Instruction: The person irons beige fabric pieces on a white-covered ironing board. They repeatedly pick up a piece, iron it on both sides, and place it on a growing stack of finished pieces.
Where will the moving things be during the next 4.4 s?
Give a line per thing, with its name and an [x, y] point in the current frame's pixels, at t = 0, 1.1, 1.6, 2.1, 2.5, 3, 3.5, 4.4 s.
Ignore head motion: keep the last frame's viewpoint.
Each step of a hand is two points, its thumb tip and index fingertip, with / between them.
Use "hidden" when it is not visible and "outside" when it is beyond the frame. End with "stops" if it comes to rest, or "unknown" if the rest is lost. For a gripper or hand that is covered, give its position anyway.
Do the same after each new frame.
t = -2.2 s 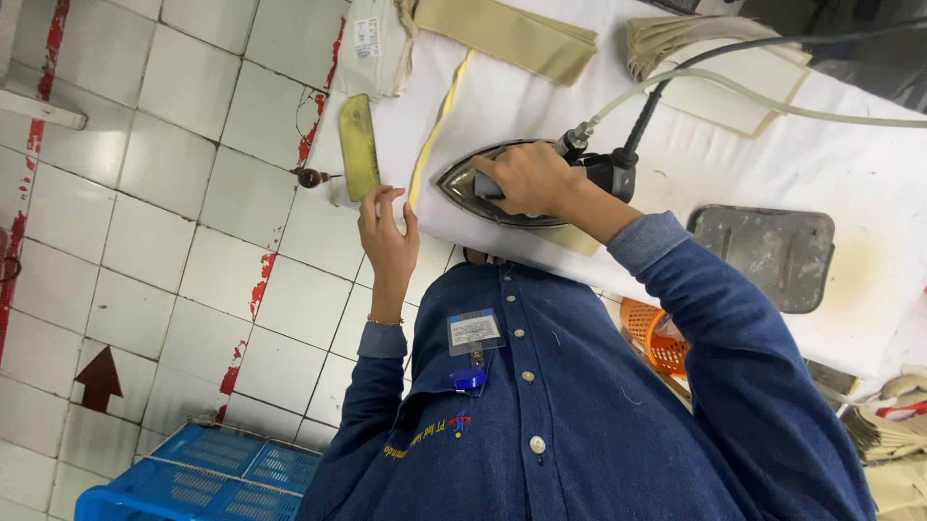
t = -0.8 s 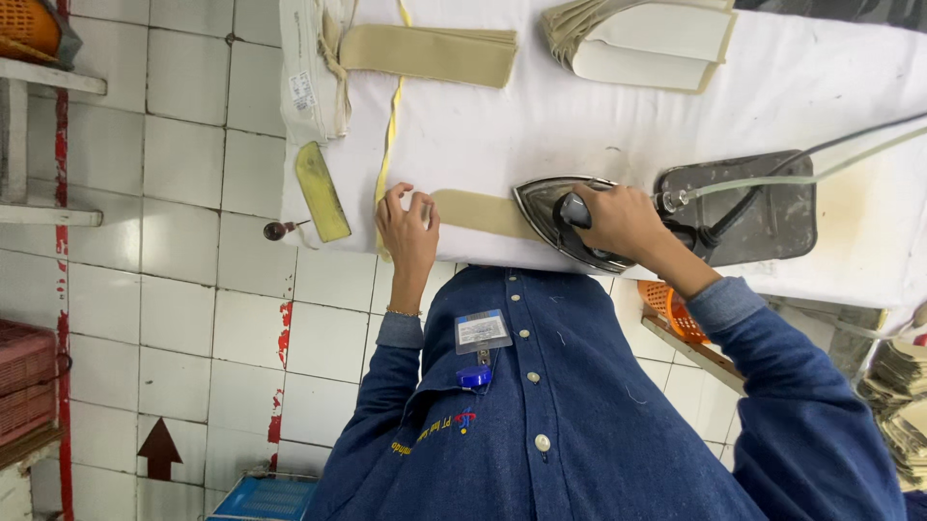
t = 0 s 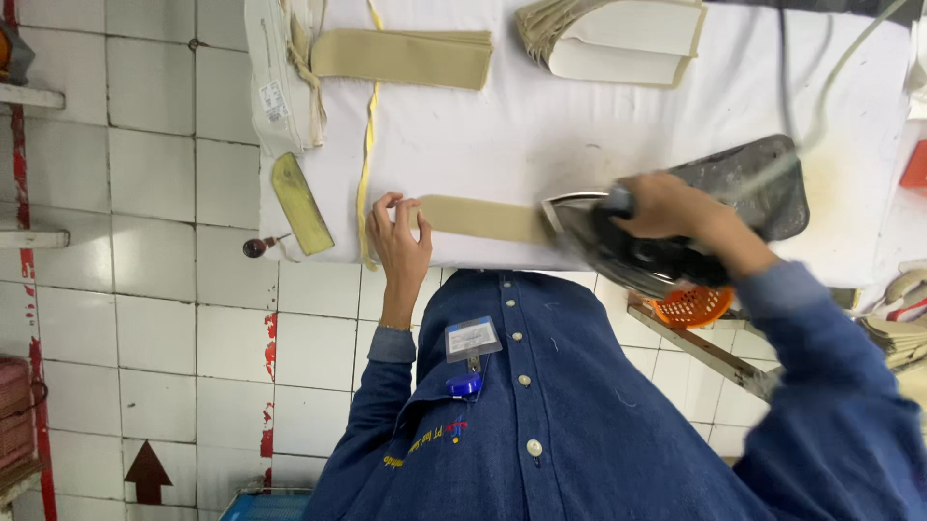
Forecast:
steam iron: [626, 239] [747, 199] stops
beige fabric piece: [485, 219] [485, 219] [476, 219] [400, 81] [402, 56] [405, 60] [415, 71] hidden
yellow fabric strip: [369, 133] [369, 133] [369, 133] [369, 133] [369, 133] [369, 133] [369, 133] [413, 29]
left hand: [419, 216]/[417, 207] [422, 201]/[427, 189] [424, 203]/[425, 204] [329, 89]/[328, 68] [330, 56]/[326, 33] [347, 62]/[346, 31] [364, 52]/[364, 12] [395, 27]/[401, 23]
right hand: [611, 222]/[610, 193] [767, 199]/[748, 184] [533, 220]/[538, 209] [485, 106]/[483, 86] [481, 72]/[492, 65] [471, 77]/[476, 50] [471, 83]/[456, 25] [469, 77]/[458, 30]

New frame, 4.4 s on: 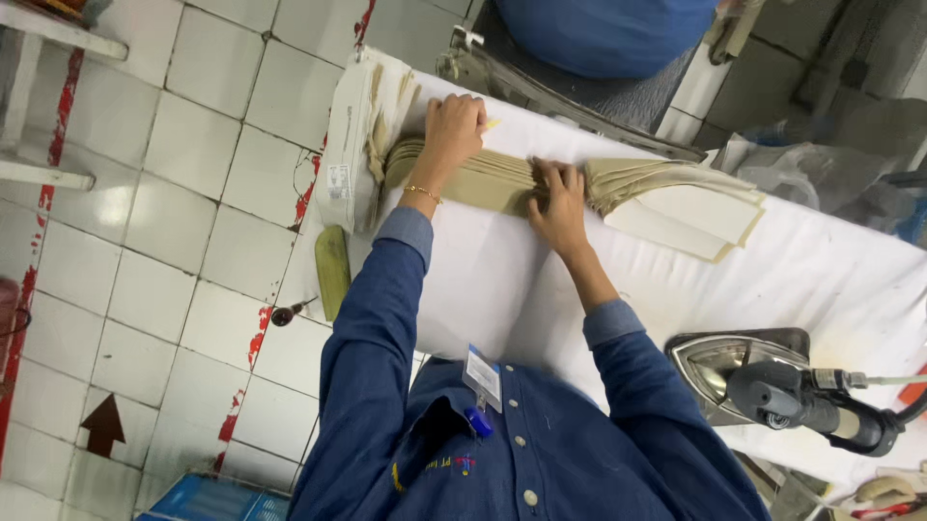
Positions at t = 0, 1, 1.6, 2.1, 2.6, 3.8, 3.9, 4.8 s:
steam iron: [756, 385] [756, 385] [756, 385] [756, 385] [756, 385] [756, 385] [756, 385] [720, 393]
beige fabric piece: hidden hidden [678, 228] [688, 222] [648, 266] [501, 327] [512, 336] [521, 344]
stack of folded beige fabric pieces: [481, 179] [462, 173] [484, 179] [478, 184] stops
yellow fabric strip: [490, 126] [432, 208] [431, 228] stops
left hand: [475, 128]/[481, 128] [407, 305]/[403, 290] [437, 161]/[447, 138] [419, 242]/[412, 211] [533, 359]/[548, 335] [538, 352]/[549, 324] [539, 355]/[549, 329] [528, 352]/[546, 309]
right hand: [532, 201]/[534, 158] [523, 194]/[538, 152] [537, 203]/[536, 173] [655, 235]/[656, 221] [674, 279]/[661, 265] [558, 309]/[564, 301] [573, 317]/[576, 302] [723, 407]/[720, 357]

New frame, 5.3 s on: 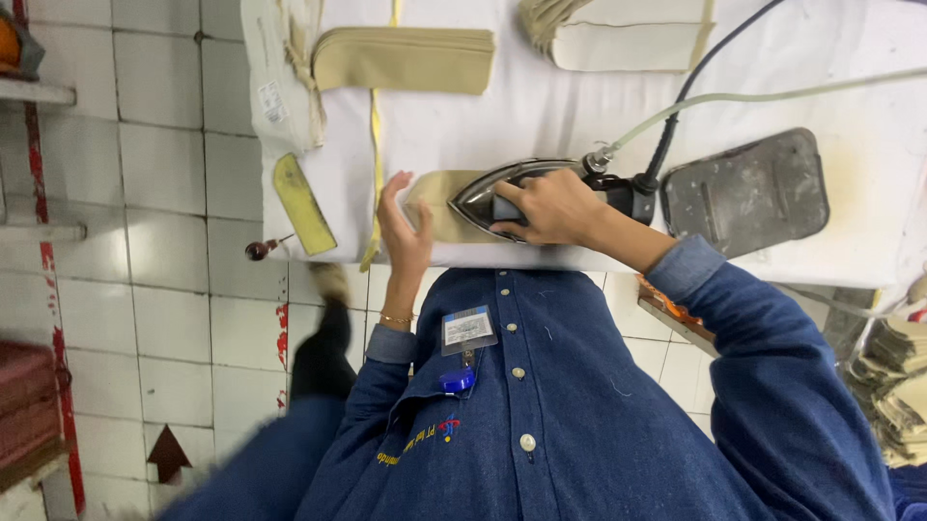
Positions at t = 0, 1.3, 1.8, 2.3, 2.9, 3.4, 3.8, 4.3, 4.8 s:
steam iron: [533, 203] [546, 238] [746, 213] stops
beige fabric piece: [442, 205] [442, 205] [474, 220] [503, 213] [511, 215] [515, 204] [517, 211] [518, 215] [467, 222]
left hand: [423, 200]/[402, 175] [395, 225]/[390, 213] [433, 215]/[413, 207] [439, 187]/[432, 180] [437, 200]/[436, 171] [448, 206]/[439, 175] [457, 218]/[440, 181] [461, 215]/[455, 209] [417, 202]/[418, 175]
right hand: [499, 231]/[495, 188] [542, 255]/[527, 229] [762, 211]/[760, 199] [620, 206]/[644, 171] [584, 175]/[569, 185] [590, 198]/[578, 192] [591, 188]/[580, 192] [590, 198]/[601, 192] [534, 209]/[516, 191]

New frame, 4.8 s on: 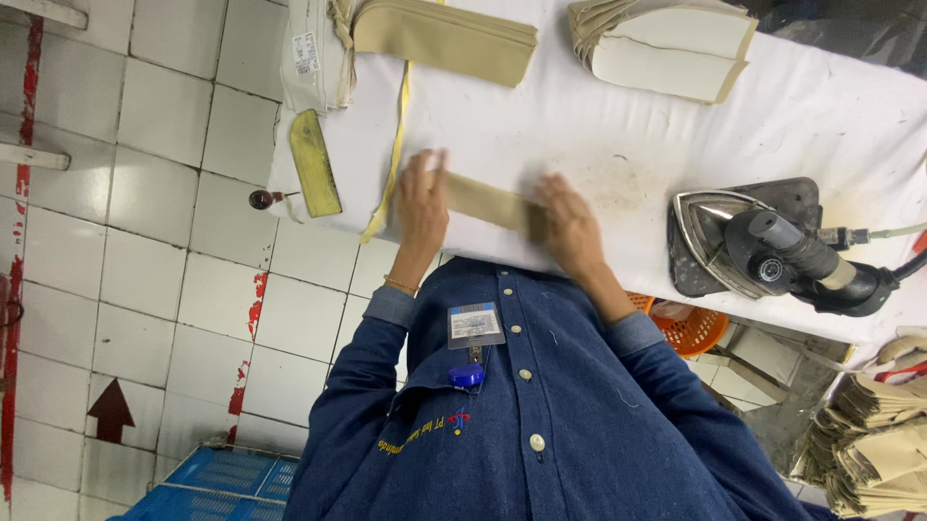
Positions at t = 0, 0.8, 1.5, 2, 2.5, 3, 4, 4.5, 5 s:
steam iron: [753, 246] [753, 246] [753, 246] [753, 246] [753, 246] [753, 246] [659, 233] [547, 199] [481, 186]
beige fabric piece: [490, 203] [495, 207] [507, 202] [507, 197] [509, 199] [503, 197] [496, 195] [548, 228] [548, 228]
left hand: [437, 179]/[444, 152] [473, 212]/[481, 193] [477, 170]/[469, 168] [472, 201]/[496, 178] [467, 205]/[486, 178] [512, 229]/[533, 204] [513, 235]/[541, 211] [449, 202]/[442, 185] [378, 183]/[370, 168]
right hand: [550, 207]/[536, 187] [537, 215]/[540, 197] [549, 202]/[551, 196] [531, 238]/[523, 203] [542, 235]/[540, 203] [554, 233]/[554, 209] [644, 261]/[665, 231] [511, 217]/[525, 187] [466, 214]/[444, 186]

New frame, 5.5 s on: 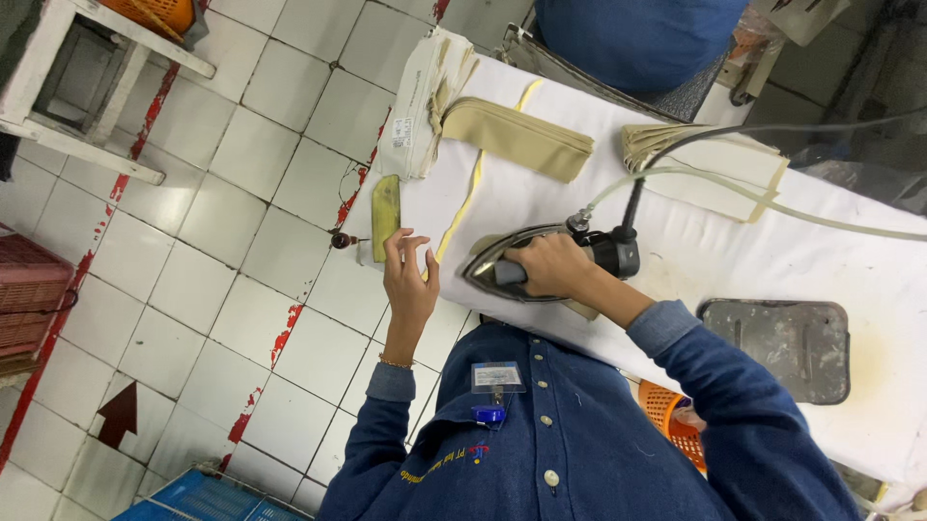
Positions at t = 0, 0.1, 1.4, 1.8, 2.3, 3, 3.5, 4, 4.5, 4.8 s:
steam iron: [536, 263] [539, 263] [792, 372] [792, 372] [792, 372] [792, 372] [792, 372] [788, 372] [708, 347] [614, 301]
beige fabric piece: [579, 307] [579, 307] [541, 275] [536, 265] [513, 150] [510, 147] hidden hidden hidden hidden
beige fabric piece: hidden hidden [704, 175] [704, 175] [704, 175] [694, 180] [606, 277] [540, 281] [541, 276] [534, 265]
left hand: [429, 252]/[427, 243] [430, 252]/[428, 243] [493, 253]/[495, 234] [488, 241]/[489, 237] [452, 126]/[445, 109] [496, 225]/[491, 199] [604, 283]/[624, 272] [530, 278]/[546, 258] [551, 306]/[566, 259] [535, 279]/[521, 233]
right hand: [525, 281]/[510, 254] [526, 274]/[512, 245] [661, 301]/[664, 281] [586, 299]/[594, 291] [577, 169]/[580, 170] [689, 177]/[692, 171] [619, 286]/[606, 269] [798, 349]/[822, 341] [689, 357]/[705, 323] [582, 307]/[596, 279]

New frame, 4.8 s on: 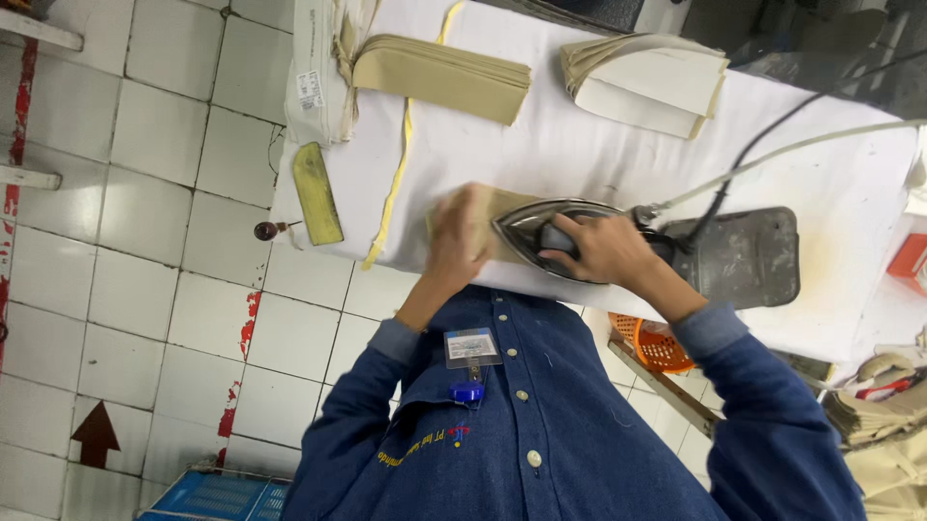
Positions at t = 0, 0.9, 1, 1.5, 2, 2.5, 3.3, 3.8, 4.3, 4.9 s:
steam iron: [577, 243] [635, 276] [681, 285] [750, 285] stops
beige fabric piece: [490, 221] [498, 227] [505, 229] [533, 225] [545, 241] [540, 240] [499, 234] [494, 232] [502, 236] [503, 245]
left hand: [494, 234]/[470, 189] [448, 224]/[428, 209] [454, 225]/[435, 213] [467, 201]/[458, 200] [454, 203]/[466, 206] [471, 221]/[466, 216] [455, 215]/[462, 197] [471, 239]/[476, 216] [488, 213]/[493, 205] [488, 220]/[492, 200]
right hand: [545, 257]/[556, 225] [608, 261]/[613, 235] [659, 270]/[673, 242] [714, 262]/[753, 232] [603, 243]/[599, 245] [611, 238]/[624, 232] [556, 247]/[550, 239] [546, 260]/[542, 239] [547, 238]/[549, 222] [543, 246]/[546, 241]

